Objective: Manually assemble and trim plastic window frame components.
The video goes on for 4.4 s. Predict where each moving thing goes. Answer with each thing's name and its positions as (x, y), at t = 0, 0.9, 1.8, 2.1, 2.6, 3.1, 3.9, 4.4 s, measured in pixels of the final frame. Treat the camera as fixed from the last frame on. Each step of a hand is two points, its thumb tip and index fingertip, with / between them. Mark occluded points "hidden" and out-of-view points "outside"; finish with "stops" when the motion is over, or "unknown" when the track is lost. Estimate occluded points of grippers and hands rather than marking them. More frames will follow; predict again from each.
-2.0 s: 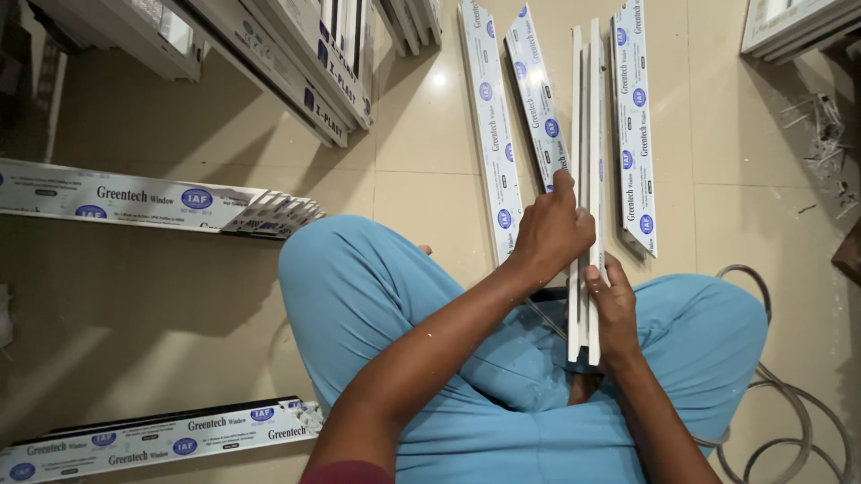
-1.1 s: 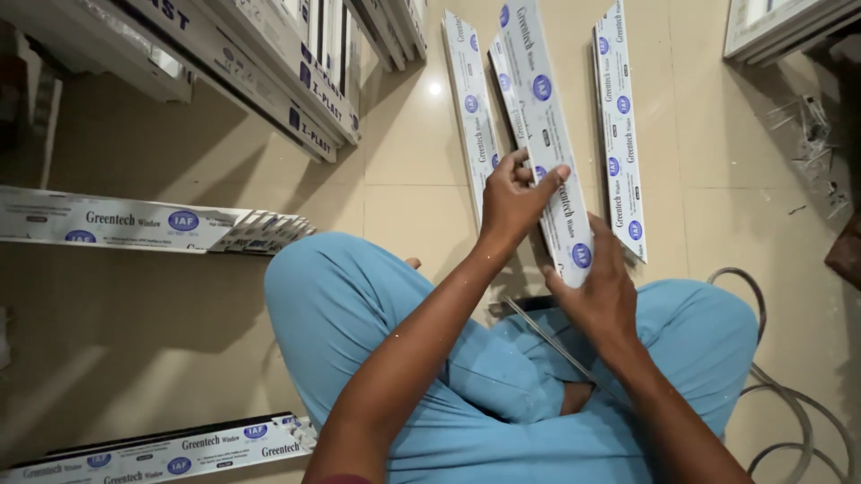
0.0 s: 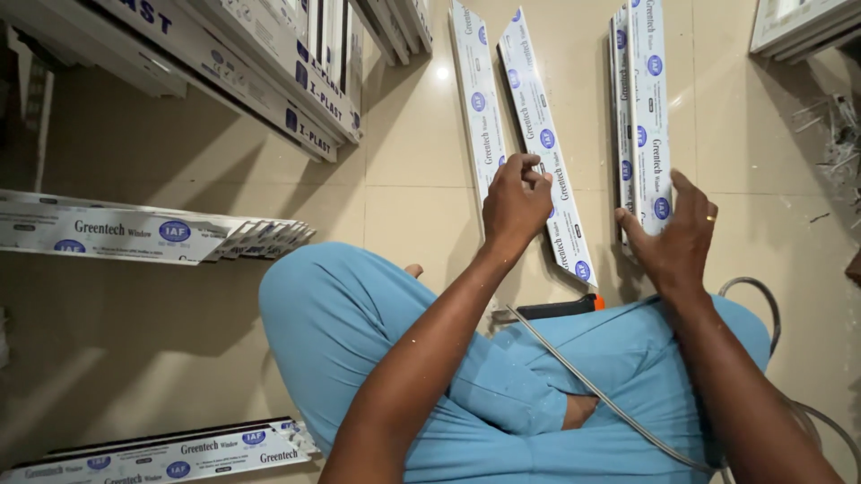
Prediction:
white mitred PVC window profile: (651, 110) (657, 134) stops
white mitred PVC window profile: (546, 148) (531, 154) (549, 183) (549, 181) (549, 181) (550, 187) stops
long grey sealing strip: (622, 414) (682, 478) outside outside outside outside outside outside
left hand: (550, 178)/(536, 162) (540, 171)/(523, 162) (535, 174)/(579, 176) (537, 176)/(581, 177) (535, 186)/(581, 190) (538, 191)/(591, 199) stops
right hand: (620, 218)/(677, 176) (523, 330)/(527, 315) (590, 309)/(591, 290) (587, 307)/(589, 291) (573, 315)/(575, 308) (570, 316)/(574, 308) (572, 337)/(579, 321) (574, 335)/(575, 332)

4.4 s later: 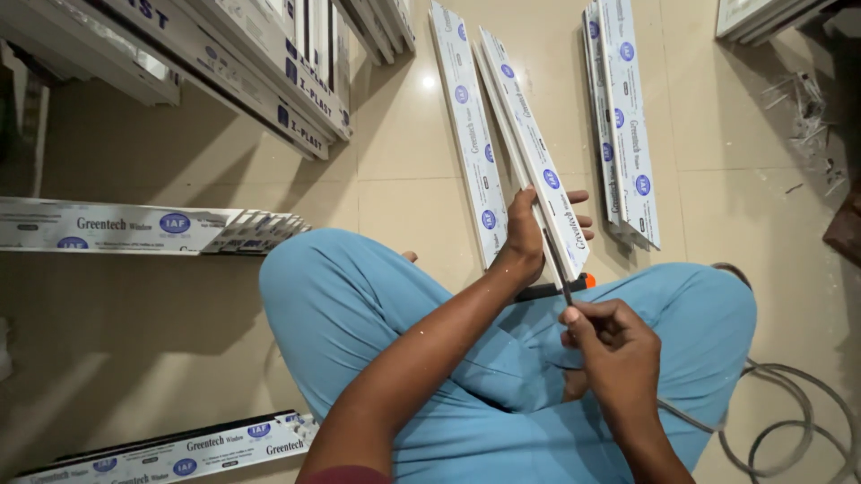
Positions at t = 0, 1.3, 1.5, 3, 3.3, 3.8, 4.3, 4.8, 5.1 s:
white mitred PVC window profile: (537, 161) (579, 206) (579, 222) (538, 177) (539, 187) (546, 200) stops
long grey sealing strip: (681, 415) (595, 380) (597, 399) (665, 398) (626, 420) (566, 387) stops
left hand: (531, 186)/(579, 192) (562, 204)/(566, 211) (563, 211)/(566, 217) (526, 202)/(529, 203) (535, 206)/(538, 202) (544, 224)/(541, 236) (531, 184)/(529, 190) (529, 168)/(534, 197) (544, 222)/(525, 200)
right hand: (569, 314)/(569, 312) (577, 297)/(584, 281) (582, 310)/(588, 293) unknown

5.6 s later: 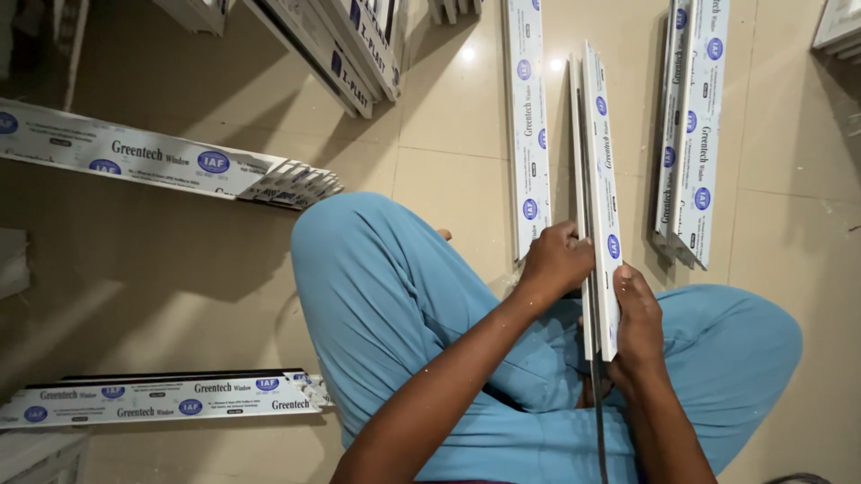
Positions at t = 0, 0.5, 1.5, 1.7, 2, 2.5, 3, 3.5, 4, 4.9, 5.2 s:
white mitred PVC window profile: (599, 204) (581, 161) (583, 147) (591, 147) (593, 150) (592, 153) (598, 153) (594, 151) (591, 140) (596, 145) (606, 158)
black and orange utility knife: (570, 296) (570, 296) (632, 322) (604, 316) (608, 321) (617, 328) (614, 329) (604, 330) (598, 348) (628, 337) (661, 314)
long grey sealing strip: (599, 423) (614, 399) (614, 399) (614, 399) (614, 399) (614, 399) (614, 399) (614, 399) (614, 399) (614, 399) (650, 391)
left hand: (593, 240)/(584, 248) (605, 179)/(560, 166) (587, 148)/(595, 135) (595, 154)/(599, 136) (596, 160)/(597, 146) (601, 163)/(596, 148) (604, 171)/(598, 160) (597, 167)/(597, 162) (598, 155)/(599, 153) (601, 160)/(605, 159) (608, 159)/(609, 166)
right hand: (621, 269)/(599, 271) (612, 267)/(614, 246) (642, 344)/(638, 305) (624, 346)/(612, 300) (632, 355)/(617, 306) (635, 358)/(619, 309) (626, 366)/(617, 310) (615, 357)/(611, 313) (614, 377)/(606, 331) (658, 361)/(629, 332) (689, 362)/(658, 312)

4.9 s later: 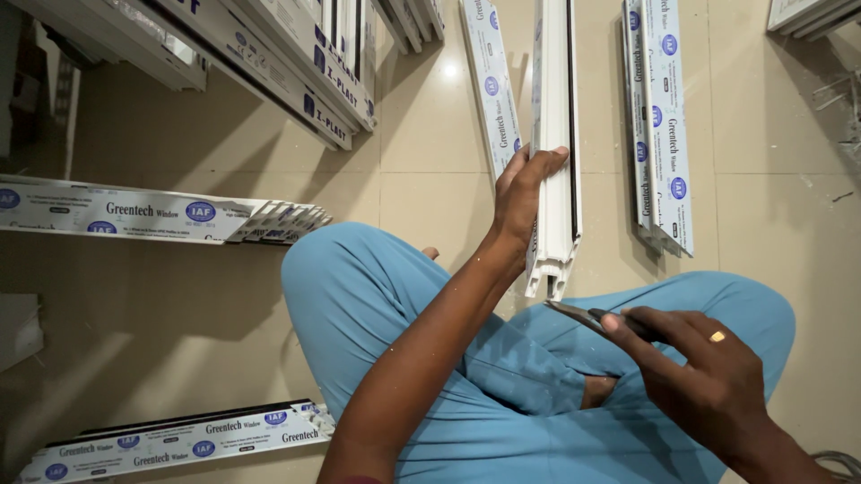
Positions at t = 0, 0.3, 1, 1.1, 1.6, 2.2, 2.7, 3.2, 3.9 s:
white mitred PVC window profile: (554, 138) (565, 150) (534, 137) (538, 136) (563, 140) (582, 198) (578, 203) (580, 206) (586, 214)
black and orange utility knife: (608, 321) (651, 295) (545, 195) stops
long grey sealing strip: (834, 464) (778, 413) (698, 341) (708, 344) (707, 362) stops
left hand: (560, 152)/(567, 150) (565, 150)/(570, 156) (545, 148)/(539, 136) (549, 148)/(536, 135) (578, 157)/(552, 130) (582, 237)/(563, 224) (577, 216)/(560, 221) (581, 232)/(563, 217) (584, 202)/(559, 182)
right hand: (645, 342)/(607, 316) (687, 340)/(647, 293) (538, 314)/(533, 304) (543, 318)/(526, 318) (629, 346)/(627, 310) (613, 255)/(589, 257) (612, 261)/(584, 270) (606, 264)/(587, 275) (619, 264)/(613, 228)

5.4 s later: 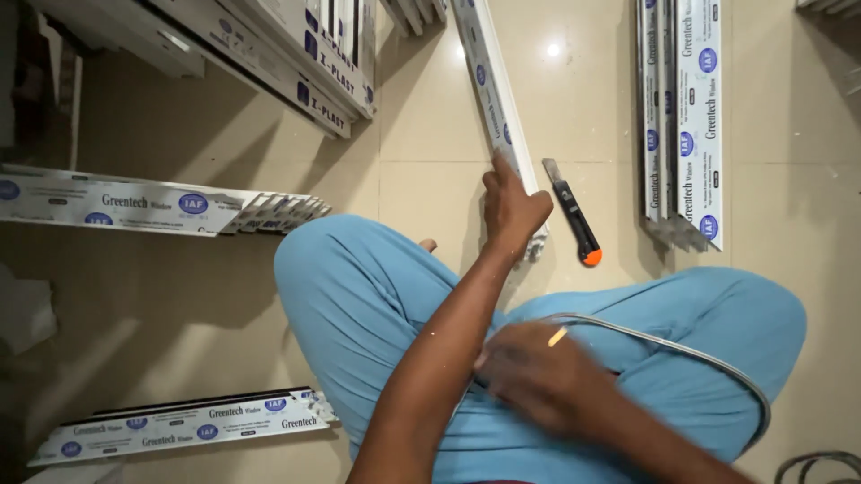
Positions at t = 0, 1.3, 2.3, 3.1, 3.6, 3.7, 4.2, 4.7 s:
white mitred PVC window profile: (500, 121) (525, 139) (527, 137) (524, 139) (523, 140) (527, 151) (532, 157) (527, 150)
long grey sealing strip: (686, 347) (728, 367) (716, 360) (723, 365) (730, 367) (736, 375) (598, 291) (620, 383)
left hand: (536, 195)/(493, 147) (555, 170)/(525, 154) (564, 166)/(532, 155) (554, 172)/(535, 179) (549, 178)/(545, 186) (550, 187)/(549, 194) (554, 187)/(553, 199) (545, 178)/(549, 195)
right hand: (505, 377)/(495, 349) (606, 293)/(614, 285) (580, 285)/(590, 273) (590, 290)/(595, 276) (606, 271)/(605, 258) (600, 265)/(600, 253) (568, 223)/(575, 229) (570, 252)/(578, 255)

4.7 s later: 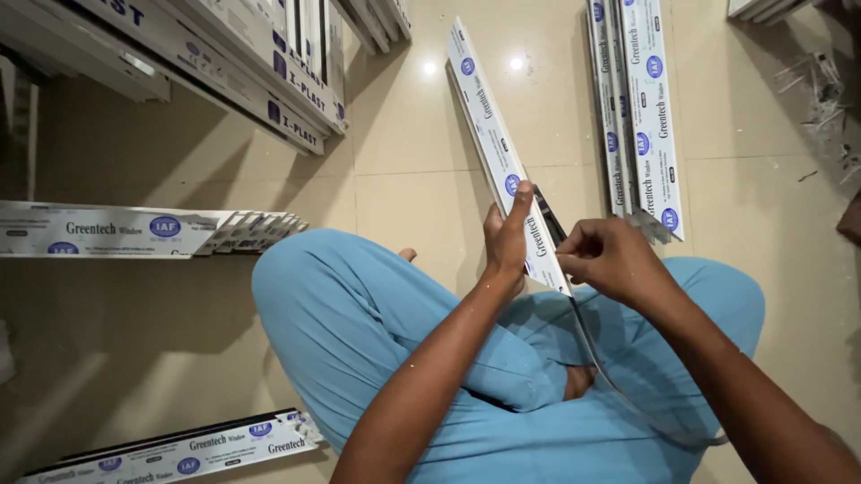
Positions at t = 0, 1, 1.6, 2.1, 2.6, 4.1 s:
white mitred PVC window profile: (504, 159) (517, 165) (520, 165) (515, 156) (504, 162) (523, 148)
black and orange utility knife: (550, 221) (550, 221) (550, 221) (550, 221) (550, 221) (587, 314)
long grey sealing strip: (612, 383) (611, 369) (613, 380) (607, 365) (611, 376) (611, 376)
left hand: (524, 185)/(529, 201) (517, 193)/(545, 215) (519, 197)/(542, 221) (515, 192)/(532, 205) (497, 171)/(529, 179) (498, 159)/(539, 175)
right hand: (554, 257)/(562, 258) (542, 207)/(548, 210) (552, 246)/(556, 240) (552, 251)/(550, 236) (571, 231)/(569, 225) (588, 329)/(583, 294)

